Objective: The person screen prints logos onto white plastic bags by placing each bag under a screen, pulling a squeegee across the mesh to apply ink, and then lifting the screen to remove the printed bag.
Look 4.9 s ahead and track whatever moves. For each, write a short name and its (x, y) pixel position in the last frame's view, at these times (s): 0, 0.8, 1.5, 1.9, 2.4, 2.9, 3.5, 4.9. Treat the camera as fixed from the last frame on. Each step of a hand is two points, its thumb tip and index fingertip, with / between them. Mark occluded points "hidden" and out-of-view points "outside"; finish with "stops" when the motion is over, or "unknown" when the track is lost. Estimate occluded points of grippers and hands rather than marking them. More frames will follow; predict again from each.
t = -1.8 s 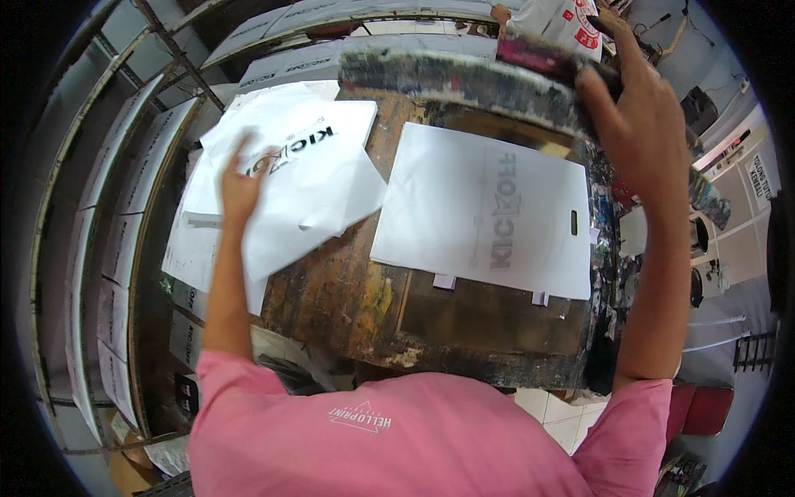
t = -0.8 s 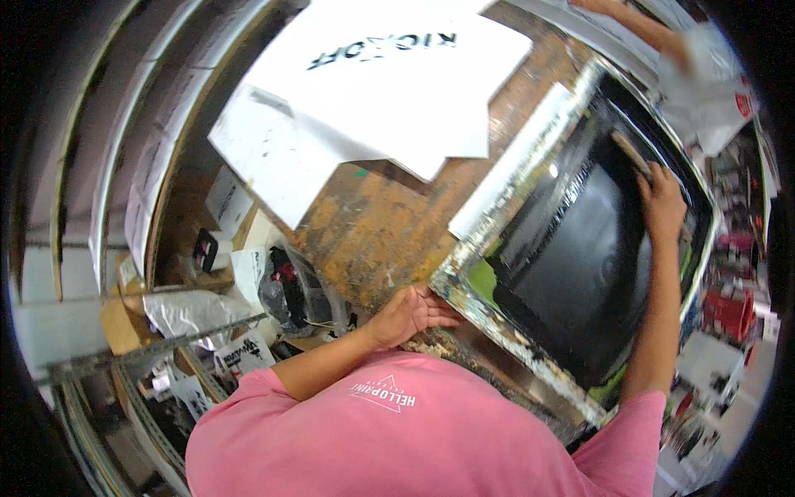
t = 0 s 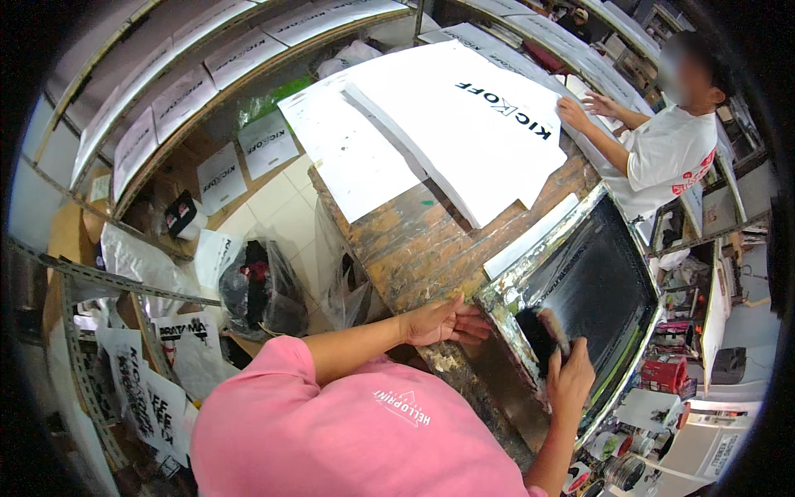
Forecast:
screen printing frame: (581, 304) (668, 265) (696, 243) (699, 339) (592, 327) (570, 313) (579, 309) (706, 235)
wooden squeegee: (562, 345) (707, 278) (726, 250) (704, 276) (535, 366) (591, 291) (614, 270) (738, 255)
white plastic bag: (530, 236) (567, 302) (518, 245) (463, 145) (477, 124) (477, 124) (477, 124) hidden
white plastic bag: hidden hidden (635, 345) (635, 345) (635, 345) (635, 345) (635, 345) (612, 307)
left hand: (458, 293)/(485, 315) (522, 342)/(518, 283) (469, 176)/(470, 149) (440, 83)/(436, 60) (461, 259)/(472, 286) (424, 266)/(447, 291) (410, 272)/(453, 307) (579, 290)/(591, 264)
right hand: (557, 353)/(572, 345) (713, 299)/(724, 288) (731, 286)/(735, 275) (711, 274)/(719, 283) (518, 356)/(529, 352) (576, 283)/(586, 282) (602, 259)/(612, 261) (744, 267)/(740, 273)

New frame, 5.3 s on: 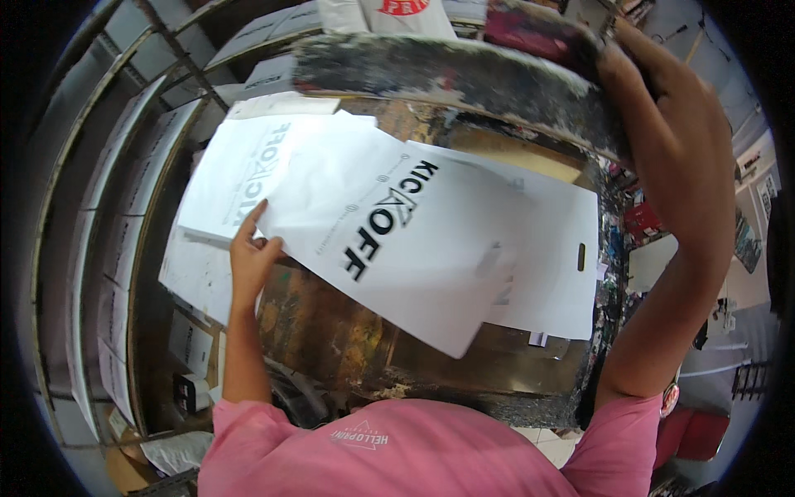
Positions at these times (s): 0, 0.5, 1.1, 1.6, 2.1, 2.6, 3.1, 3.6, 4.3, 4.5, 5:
screen printing frame: (478, 81) (495, 227) (492, 245) (490, 243) (494, 248) (502, 217) (511, 88) (480, 89) (501, 248) (493, 237) (488, 237)
wooden squeegee: (553, 35) (528, 216) (490, 272) (509, 137) (501, 316) (546, 171) (566, 104) (578, 49) (492, 332) (483, 337) (509, 151)
white plastic bag: (391, 230) (286, 193) (286, 193) (286, 193) (286, 193) (286, 193) hidden hidden hidden hidden hidden
white plastic bag: (547, 255) (547, 255) (547, 255) (547, 255) (547, 255) (484, 277) (481, 234) (371, 229) (294, 205) stops
left hand: (275, 241)/(264, 203) (300, 344)/(353, 251) (334, 337)/(368, 334) (314, 360)/(359, 352) (331, 340)/(375, 331) (435, 317)/(407, 257) (451, 266)/(430, 231) (257, 237)/(248, 206) (319, 327)/(382, 320) (336, 325)/(383, 326) (317, 348)/(372, 340)
right hand: (602, 56)/(612, 56) (537, 238)/(574, 176) (476, 289)/(479, 261) (486, 133)/(496, 127) (482, 321)/(498, 305) (571, 198)/(602, 177) (621, 75)/(624, 44) (620, 84)/(630, 66) (480, 346)/(491, 326) (463, 352)/(470, 328) (489, 155)/(498, 145)

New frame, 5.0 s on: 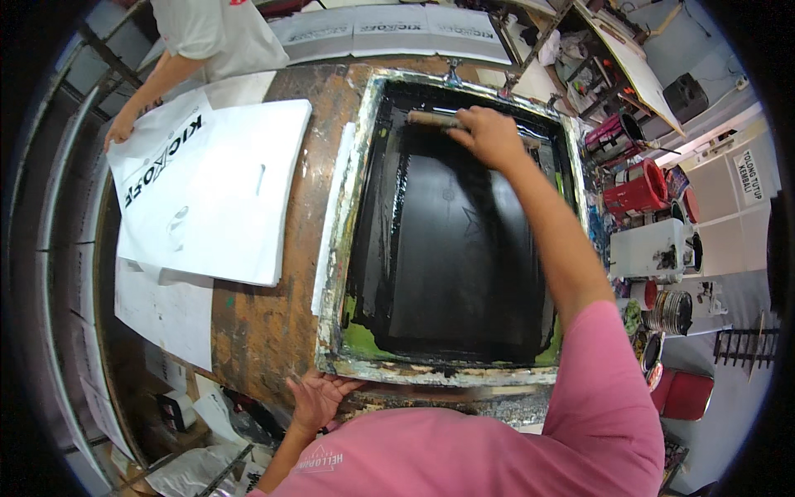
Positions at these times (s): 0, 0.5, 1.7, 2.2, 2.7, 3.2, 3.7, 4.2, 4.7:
screen printing frame: (453, 230) (464, 241) (491, 97) (518, 90) (454, 134) (467, 250) (458, 231) (456, 236) (465, 296)
wooden squeegee: (475, 128) (477, 207) hidden hidden (604, 74) (463, 359) (463, 221) (470, 121) (476, 372)
white plastic bag: (332, 199) (332, 199) (453, 238) (458, 238) (242, 212) (174, 228) (174, 228) (174, 228) hidden
left hand: (278, 376)/(335, 357) (274, 372)/(331, 369) (409, 346)/(354, 291) (322, 279)/(305, 244) (145, 255)/(125, 232) (284, 360)/(347, 343) (284, 367)/(342, 362) (272, 380)/(327, 374) (248, 391)/(329, 366)
right hand: (451, 134)/(462, 121) (449, 214)/(466, 196) unknown

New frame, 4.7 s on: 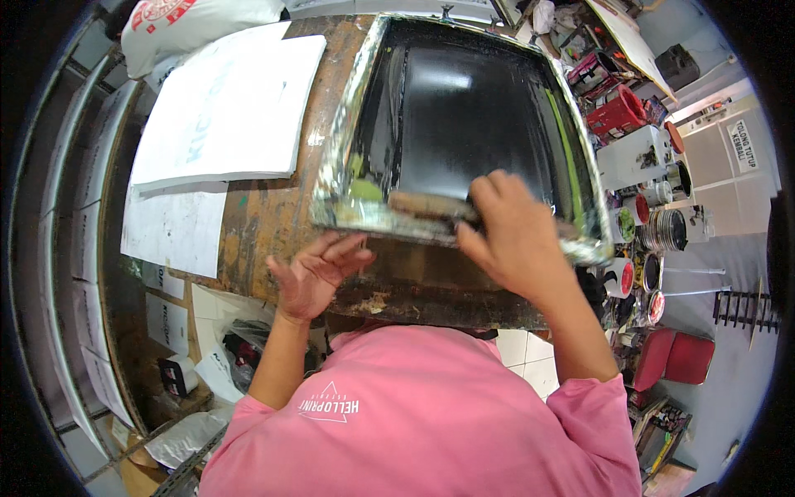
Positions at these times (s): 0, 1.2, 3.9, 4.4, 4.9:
screen printing frame: (460, 137) hidden (449, 36) hidden hidden
white plastic bag: hidden (370, 140) (212, 36) hidden hidden
white plastic bag: hidden (521, 139) (451, 141) (453, 134) (370, 131)
left hand: (254, 260)/(337, 229) (251, 158)/(230, 135) (398, 215)/(353, 156) (413, 207)/(375, 159) (247, 155)/(236, 132)

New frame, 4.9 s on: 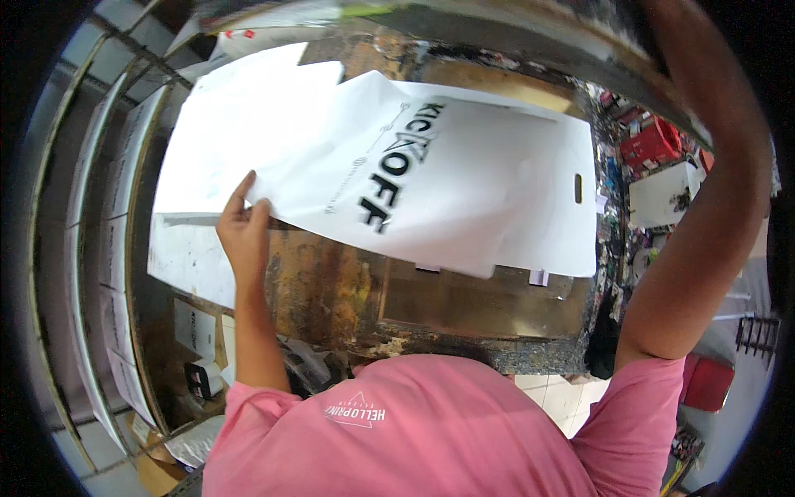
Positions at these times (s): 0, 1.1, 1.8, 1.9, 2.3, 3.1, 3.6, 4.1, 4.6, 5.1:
screen printing frame: hidden (476, 169) (486, 174) (485, 175) (525, 180) outside (489, 37) (501, 175) (478, 176) (483, 180)
wooden squeegee: hidden (479, 240) (491, 146) (490, 232) (540, 161) (554, 54) outside (505, 248) (490, 75) (488, 233)
white plastic bag: (391, 174) (254, 167) (254, 167) (254, 167) (254, 167) hidden hidden hidden hidden hidden
white plastic bag: (547, 205) (547, 205) (547, 205) (547, 205) (547, 205) (487, 155) (308, 162) (266, 139) stops
left hand: (265, 199)/(253, 172) (317, 287)/(366, 278) (295, 300)/(353, 295) (296, 297)/(356, 290) (248, 283)/(330, 206) (387, 180)/(362, 149) (195, 178)/(186, 162) (284, 292)/(354, 257) (319, 284)/(363, 295) (320, 282)/(366, 290)

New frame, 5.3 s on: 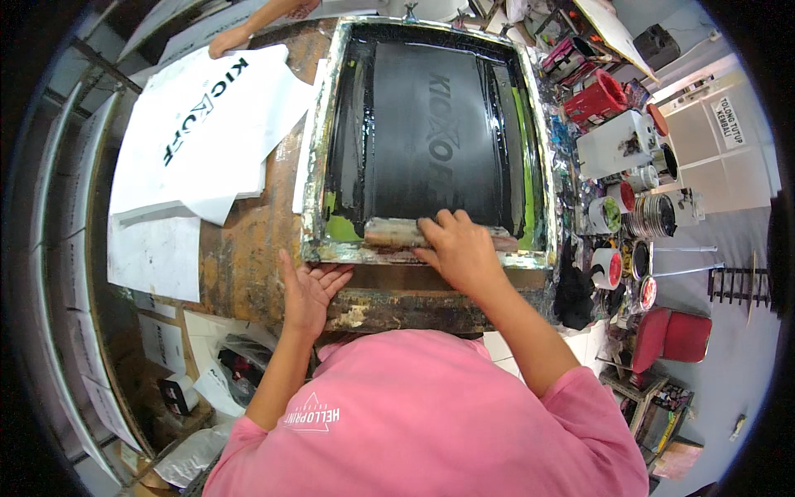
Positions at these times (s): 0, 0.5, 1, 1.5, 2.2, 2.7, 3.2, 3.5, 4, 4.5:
screen printing frame: (429, 143) (412, 106) outside outside (433, 125) (426, 134) (422, 138) (414, 134) (422, 26) outside
wooden squeegee: (440, 236) (442, 96) outside outside (450, 221) (431, 139) (425, 86) (446, 219) outside outside
white plastic bag: (308, 143) (308, 143) (415, 138) (338, 159) (215, 156) (215, 156) (215, 156) (215, 156) (215, 156) hidden
white plastic bag: hidden hidden hidden (327, 145) (327, 145) (327, 145) (327, 145) (327, 145) (437, 136) (425, 148)
left hand: (278, 253)/(323, 251) (290, 242)/(314, 177) (392, 198)/(348, 158) (203, 170)/(190, 152) (264, 258)/(333, 243) (288, 272)/(342, 262) (290, 273)/(344, 257) (276, 271)/(340, 248) (390, 228)/(339, 185) (390, 197)/(357, 161)
right hand: (421, 250)/(430, 226) (464, 120)/(500, 97) outside outside (431, 239)/(444, 214) (421, 157)/(421, 131) (419, 95)/(429, 84) (446, 238)/(453, 208) (559, 15)/outside outside

